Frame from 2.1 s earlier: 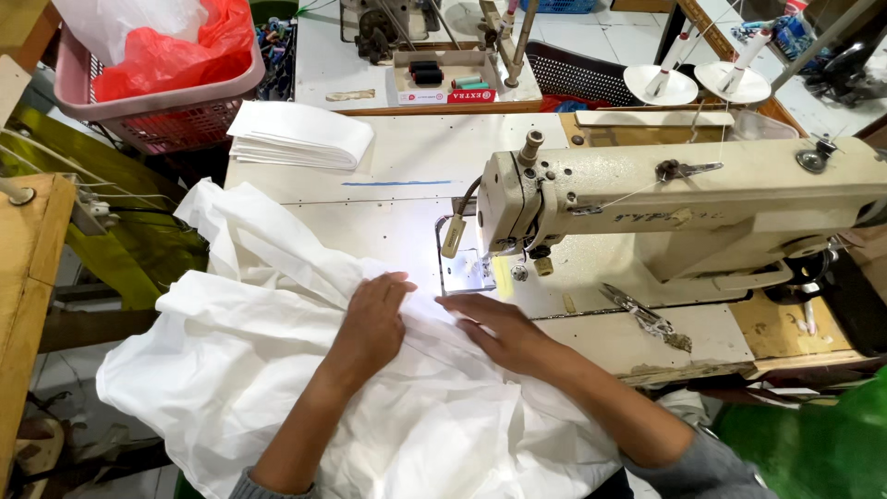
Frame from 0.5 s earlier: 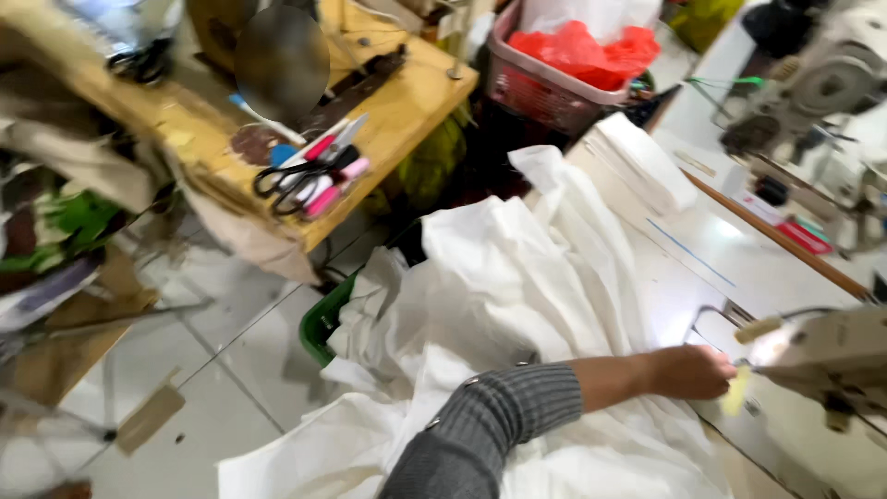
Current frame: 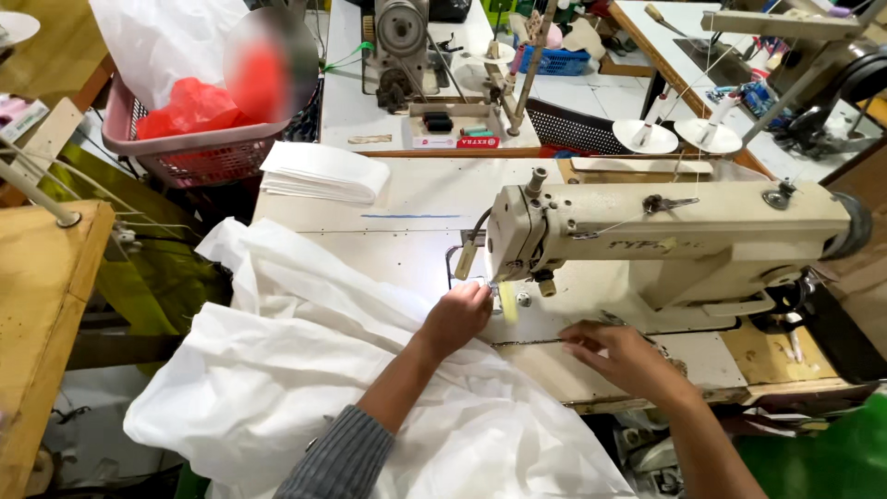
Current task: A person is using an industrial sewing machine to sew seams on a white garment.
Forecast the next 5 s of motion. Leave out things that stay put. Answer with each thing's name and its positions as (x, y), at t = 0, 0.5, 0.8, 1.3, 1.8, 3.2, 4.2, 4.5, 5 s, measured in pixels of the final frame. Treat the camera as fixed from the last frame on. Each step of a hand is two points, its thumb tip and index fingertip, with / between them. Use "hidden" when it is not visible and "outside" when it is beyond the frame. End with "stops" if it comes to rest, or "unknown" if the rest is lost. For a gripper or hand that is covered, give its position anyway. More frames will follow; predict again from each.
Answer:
white garment: (346, 381) (346, 381) (368, 372) (364, 393) (356, 392) (363, 389) (366, 401) stops
left hand: (487, 297)/(481, 309) (484, 289)/(483, 289) (478, 268)/(475, 260) (453, 260)/(473, 234) (490, 371)/(492, 351) (520, 400)/(510, 401) (520, 417)/(516, 415) (519, 432)/(516, 441) (523, 438)/(516, 439)
right hand: (566, 348)/(559, 342) (388, 400)/(332, 342) (516, 388)/(513, 351) (522, 376)/(518, 357) (514, 380)/(516, 355) (546, 405)/(549, 401) (559, 423)/(553, 412) (570, 441)/(562, 435) (558, 439)/(564, 436)

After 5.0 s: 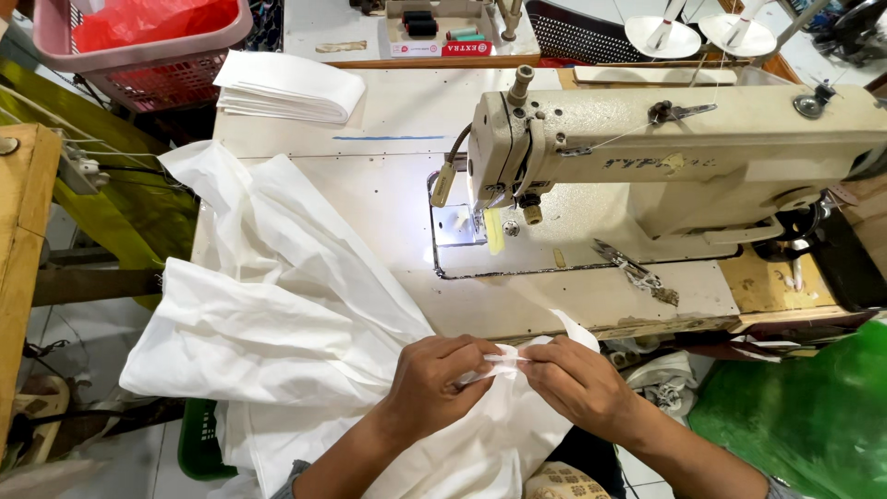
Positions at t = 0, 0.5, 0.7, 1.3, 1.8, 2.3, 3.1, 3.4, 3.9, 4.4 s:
white garment: (340, 340) (337, 334) (340, 331) (346, 330) (345, 329) (349, 343) (354, 342) (350, 328) (347, 321) (341, 287)
left hand: (489, 370)/(482, 372) (493, 362)/(483, 363) (501, 361)/(486, 359) (500, 349)/(490, 330) (479, 343)/(483, 334) (450, 327)/(448, 313) (469, 314)/(463, 312) (468, 315)/(466, 317) (455, 291)/(446, 287) (458, 218)/(455, 209)
right hand: (525, 370)/(532, 367) (524, 365)/(524, 357) (524, 359)/(529, 359) (513, 350)/(506, 337) (520, 345)/(524, 345) (496, 346)/(502, 342) (468, 322)/(474, 320) (515, 348)/(495, 331) (477, 310)/(477, 313) (476, 263)/(479, 259)

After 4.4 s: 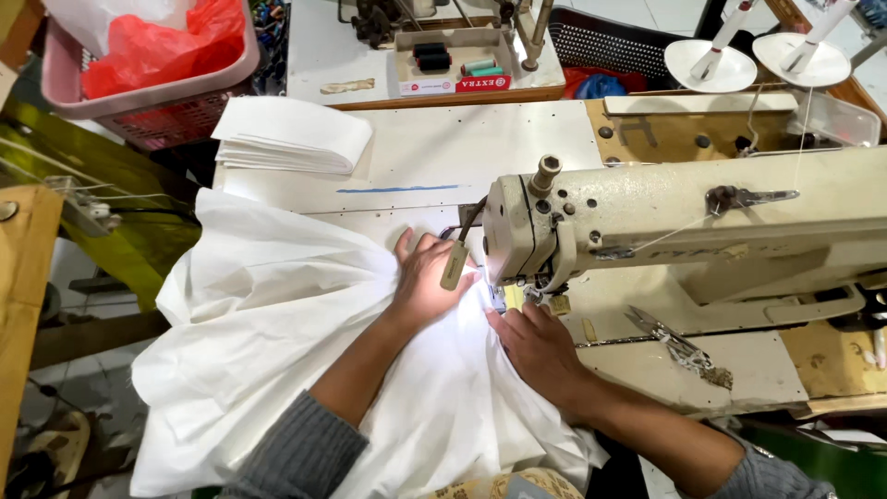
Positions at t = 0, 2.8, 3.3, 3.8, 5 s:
white garment: (346, 360) (342, 346) (345, 398) (346, 406) (315, 421)
metal thread snips: (672, 342) (672, 342) (672, 342) (672, 342) (428, 343)
left hand: (475, 278)/(471, 267) (465, 321)/(433, 270) (425, 397)/(395, 341) (377, 362)/(382, 334) (367, 377)/(411, 333)

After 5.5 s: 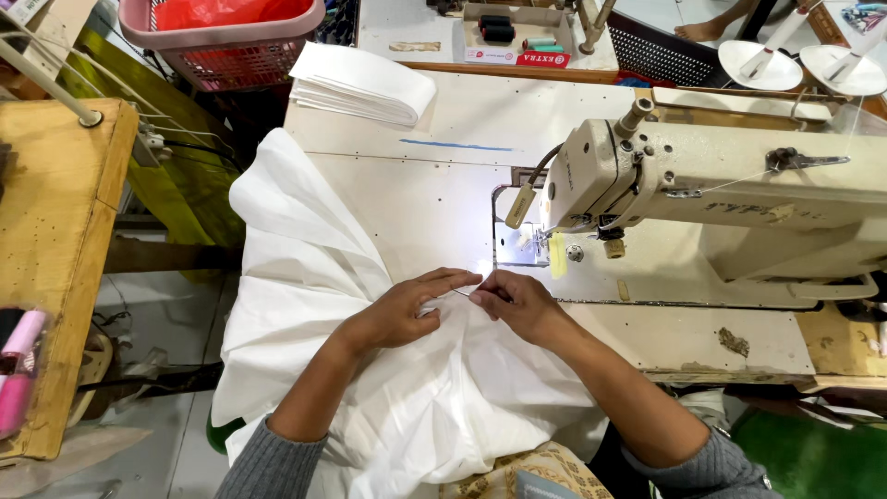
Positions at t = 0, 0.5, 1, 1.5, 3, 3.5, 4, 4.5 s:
white garment: (381, 353) (378, 355) (394, 381) (435, 387) (404, 374) (402, 388) (395, 419) (390, 421)
metal thread snips: (471, 294) (557, 301) (637, 307) stops
left hand: (436, 316)/(479, 279) (222, 328)/(226, 301) (261, 313)/(266, 295) (320, 406)/(357, 382) (338, 341)/(355, 316) (352, 257)/(352, 247) (362, 274)/(355, 240) (358, 276)/(362, 252)
right hand: (478, 296)/(478, 301) (576, 297)/(582, 279) (551, 375)/(544, 355) (579, 357)/(568, 340) (411, 232)/(415, 236) (407, 221)/(406, 224) (398, 266)/(385, 259) (394, 270)/(376, 262)

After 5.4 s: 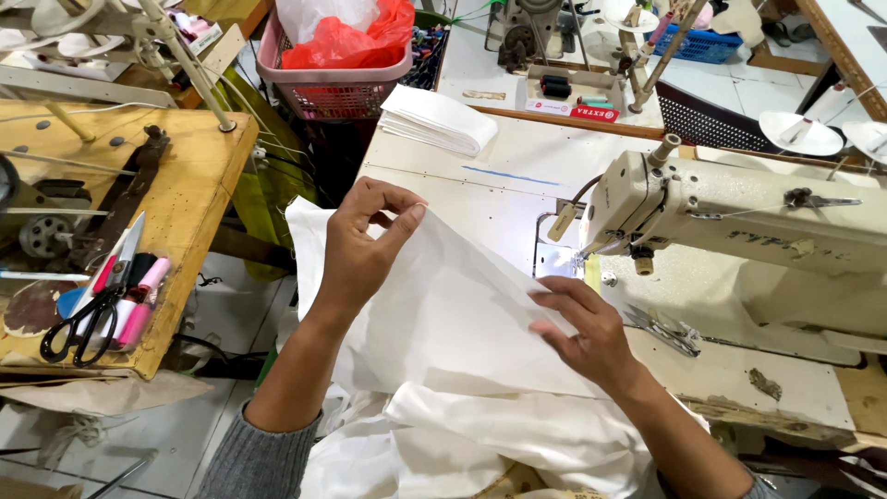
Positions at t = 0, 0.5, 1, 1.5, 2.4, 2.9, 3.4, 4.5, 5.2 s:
white garment: (450, 353) (469, 352) (464, 363) (464, 360) (459, 343) (468, 344) (467, 337) (462, 321) (458, 322)
left hand: (420, 208)/(418, 206) (419, 203)/(422, 205) (400, 239)/(407, 237) (571, 298)/(577, 300) (506, 244)/(512, 246) (587, 279)/(573, 276) (584, 318)/(585, 287) (585, 312)/(588, 280) (583, 311)/(588, 280)
right hand: (530, 323)/(533, 301) (563, 312)/(564, 312) (523, 334)/(520, 329) (529, 441)/(506, 417) (532, 387)/(535, 393) (577, 414)/(585, 429) (578, 413)/(580, 423) (828, 341)/(859, 331) (841, 381)/(844, 338)

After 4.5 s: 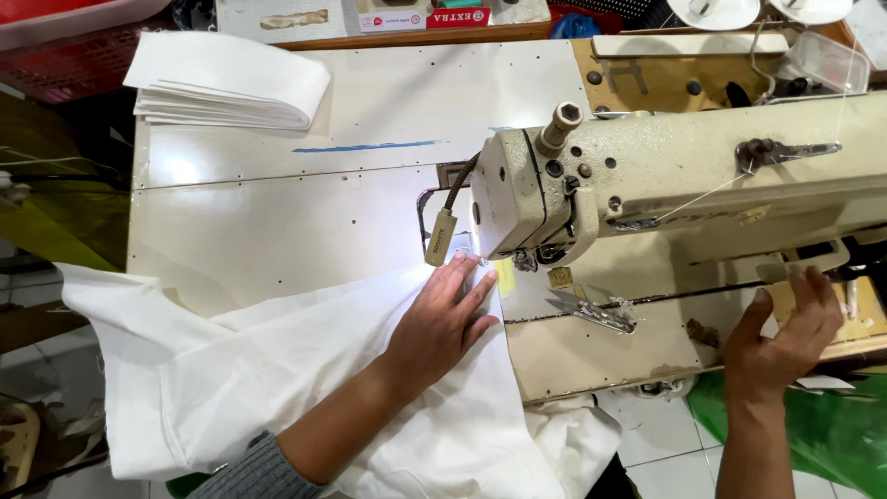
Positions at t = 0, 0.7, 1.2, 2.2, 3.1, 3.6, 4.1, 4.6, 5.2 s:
white garment: (346, 388) (341, 391) (347, 405) (355, 409) (339, 373) (329, 344) (342, 320) (346, 320) (364, 356)
left hand: (499, 319)/(493, 275) (496, 317)/(493, 276) (496, 314)/(493, 276) (480, 398)/(499, 364) (459, 236)/(441, 214) (453, 197)/(455, 191) (452, 149)/(445, 154) (273, 327)/(223, 285) (277, 465)/(288, 470)
right hand: (768, 292)/(799, 271) (776, 318)/(780, 273) (536, 422)/(530, 417) (530, 475)/(511, 460) (514, 401)/(499, 385) (516, 378)/(492, 353) (506, 321)/(491, 302) (551, 319)/(542, 284) (561, 462)/(561, 450)

